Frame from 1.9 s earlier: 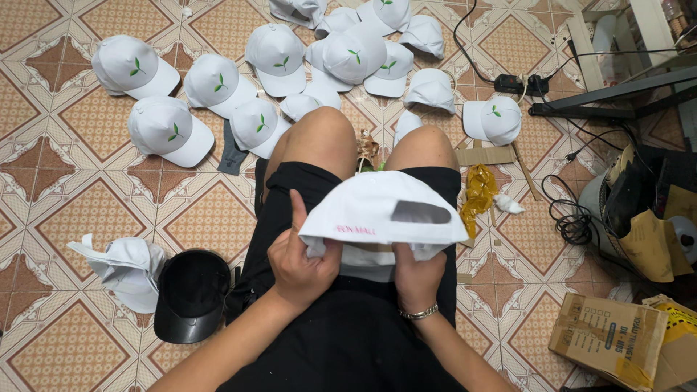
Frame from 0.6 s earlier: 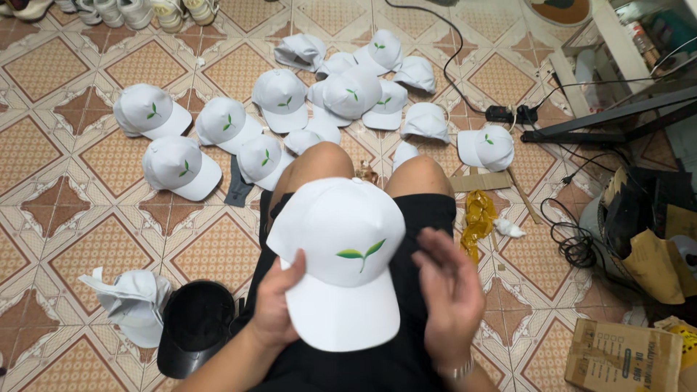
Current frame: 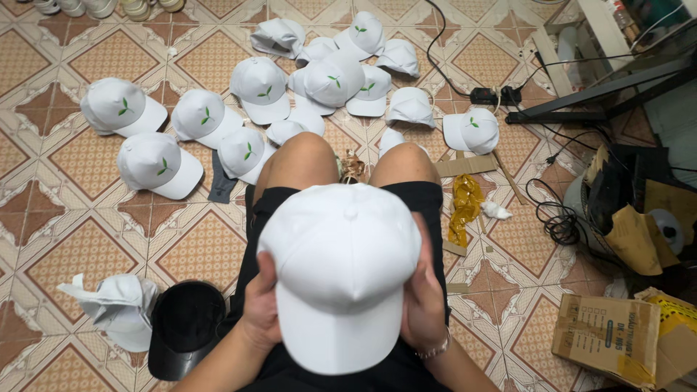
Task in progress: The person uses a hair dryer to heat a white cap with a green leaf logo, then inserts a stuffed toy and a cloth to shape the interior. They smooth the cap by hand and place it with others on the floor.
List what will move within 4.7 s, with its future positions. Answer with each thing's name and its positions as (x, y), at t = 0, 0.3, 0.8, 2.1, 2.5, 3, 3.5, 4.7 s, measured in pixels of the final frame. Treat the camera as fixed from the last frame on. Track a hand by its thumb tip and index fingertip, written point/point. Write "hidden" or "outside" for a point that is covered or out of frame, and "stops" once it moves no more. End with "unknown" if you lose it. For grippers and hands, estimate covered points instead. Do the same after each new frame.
white cap with green leaf logo: (340, 270) (335, 292) (344, 307) (367, 246) (374, 242) (361, 236) (379, 257) (365, 246)
left hand: (260, 254)/(321, 244) (228, 297)/(293, 249) (237, 280)/(316, 266) (330, 242)/(330, 221) (356, 248)/(346, 228) (387, 264)/(369, 262) (381, 212)/(380, 193) (377, 199)/(371, 169)
right hand: (420, 260)/(408, 225) (458, 350)/(414, 247) (445, 324)/(420, 313) (385, 249)/(396, 231) (399, 248)/(411, 224) (401, 243)/(418, 209) (414, 213)/(413, 203) (383, 226)/(393, 207)

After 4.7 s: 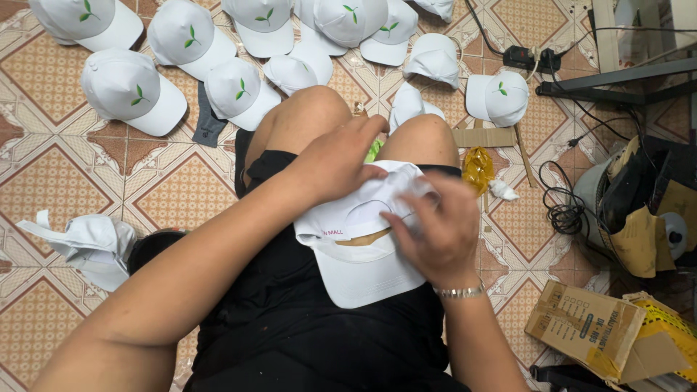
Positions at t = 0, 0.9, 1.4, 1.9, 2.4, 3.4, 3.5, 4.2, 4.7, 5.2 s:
white cap with green leaf logo: (362, 231) (363, 224) (359, 218) (363, 219) (365, 221) (376, 230) (386, 230) (375, 219) (318, 259) (322, 270)
left hand: (384, 174)/(382, 135) (320, 249)/(306, 192) (293, 227)/(309, 198) (314, 218)/(293, 164) (300, 231)/(305, 154) (339, 227)/(346, 182) (368, 260)/(375, 186) (409, 330)/(391, 295) (264, 223)/(301, 234) (285, 208)/(311, 209)
right hand: (386, 211)/(404, 193) (366, 229)/(345, 195) (352, 253)/(325, 222) (349, 260)/(348, 237) (408, 213)/(442, 183) (422, 242)/(425, 220) (414, 244)/(417, 222) (433, 279)/(466, 258) (442, 241)/(441, 189) (384, 218)/(360, 210)

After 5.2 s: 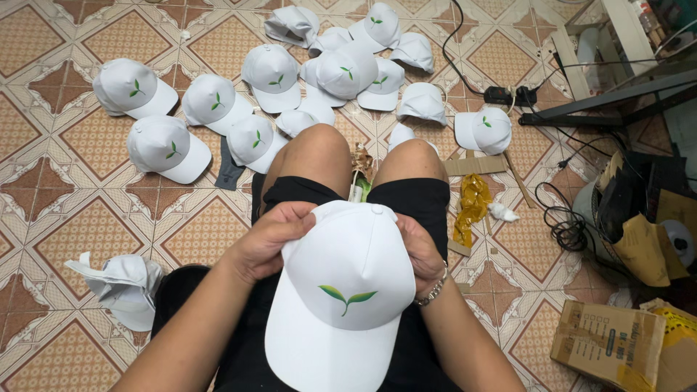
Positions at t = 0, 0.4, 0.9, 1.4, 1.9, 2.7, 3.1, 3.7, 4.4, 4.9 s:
white cap with green leaf logo: (343, 289) (352, 243) (348, 233) (249, 189) outside (441, 110) stops
white cap with open strap: (122, 283) (122, 283) (122, 283) (122, 283) (122, 283) (124, 299) (146, 270) (89, 226) (376, 255) (388, 243)
watermelon plush toy: hidden hidden hidden hidden (331, 184) (331, 184) (331, 170) (352, 120) (529, 282) (404, 312)
left hand: (312, 219)/(333, 222) (279, 225)/(326, 223) (292, 222)/(335, 213) (330, 200)/(353, 179) (243, 171)/(224, 141) (140, 294)/(112, 312) (167, 270)/(139, 281) (123, 188)/(88, 199) (386, 264)/(410, 237) (402, 200)/(409, 197)
right hand: (395, 227)/(373, 222) (424, 202)/(381, 198) (413, 209)/(381, 199) (418, 221)/(399, 201) (459, 105)/(452, 94) (365, 122)/(370, 116) (321, 157)/(310, 127) (354, 105)/(368, 77) (577, 218)/(567, 176) (461, 255)/(456, 211)

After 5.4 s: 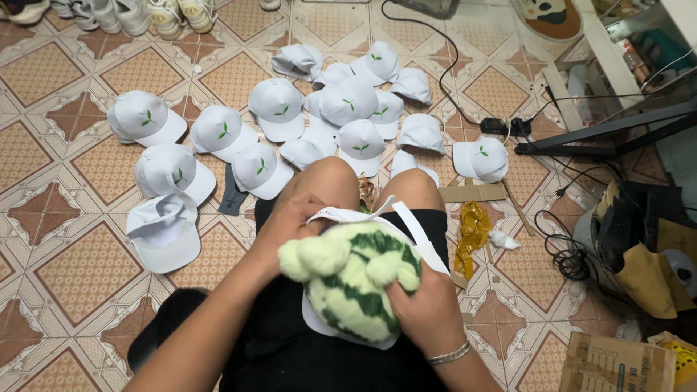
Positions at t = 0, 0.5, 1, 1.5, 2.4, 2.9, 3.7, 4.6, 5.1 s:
white cap with open strap: (354, 234) (351, 318) (368, 220) (364, 220) (346, 292) (364, 286) (351, 290) (361, 293) (315, 281)
watermelon plush toy: (357, 278) (362, 280) (365, 292) (365, 296) (353, 278) (353, 266) (360, 245) (378, 254) (372, 233)
left hand: (329, 222)/(339, 213) (337, 232)/(348, 212) (363, 202)/(364, 214) (369, 239)/(393, 189) (364, 216)/(383, 182) (346, 223)/(349, 217) (320, 286)/(300, 242) (337, 247)/(333, 246) (299, 280)/(302, 275)
right hand: (388, 276)/(398, 260) (407, 229)/(406, 215) (421, 211)/(441, 182) (405, 231)/(390, 218) (375, 265)/(371, 241) (335, 273)/(362, 243) (331, 295)/(327, 231) (354, 279)/(365, 248) (328, 294)/(315, 250)

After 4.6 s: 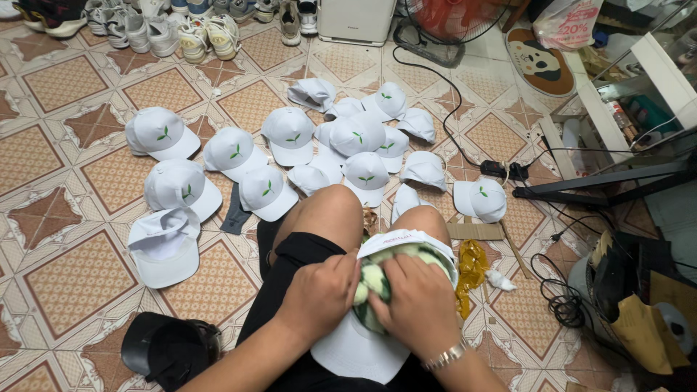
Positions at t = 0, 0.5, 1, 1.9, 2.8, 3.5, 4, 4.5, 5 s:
white cap with open strap: (381, 310) (347, 293) (368, 313) (312, 170) (342, 291) (332, 323) (322, 330) (316, 326) (320, 316)
watermelon plush toy: (387, 281) (375, 257) (385, 318) (330, 164) (352, 276) hidden hidden hidden hidden
green patterned cloth: hidden hidden hidden (404, 243) (407, 258) (410, 307) (393, 313) (389, 308) (394, 304)
left hand: (356, 266)/(351, 265) (320, 295)/(321, 290) (351, 314)/(354, 283) (297, 163)/(294, 160) (325, 288)/(325, 262) (316, 320)/(321, 291) (277, 265)/(294, 250) (303, 228)/(305, 224) (309, 255)/(318, 232)
right hand: (370, 299)/(382, 270) (349, 309)/(341, 264) (360, 324)/(379, 290) (391, 250)/(399, 248) (397, 313)/(394, 284) (333, 326)/(340, 300) (337, 346)/(334, 286) (332, 351)/(338, 290) (337, 347)/(340, 287)

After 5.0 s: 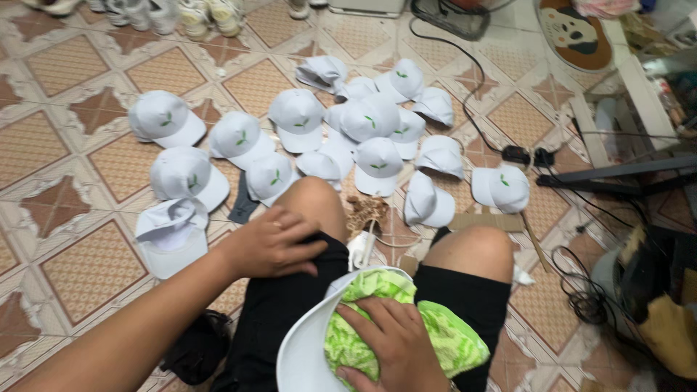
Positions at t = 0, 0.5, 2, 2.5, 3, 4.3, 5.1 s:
white cap with open strap: (321, 338) (330, 329) (312, 324) (309, 339) (333, 329) (331, 339) (336, 358)
green patterned cloth: (401, 327) (402, 320) (374, 316) (373, 331) (381, 333) (374, 307) (366, 346)
left hand: (310, 269)/(318, 245) (325, 157)/(317, 163) (292, 354)/(296, 309) (294, 366)/(301, 323) (331, 371)/(331, 356) (311, 381)/(320, 371) (305, 336)/(302, 282)
right hand: (340, 371)/(343, 306) (352, 360)/(347, 299) (462, 221)/(485, 225) (490, 197)/(507, 195) (399, 391)/(401, 368) (341, 359)/(336, 351) (358, 328)/(357, 299)

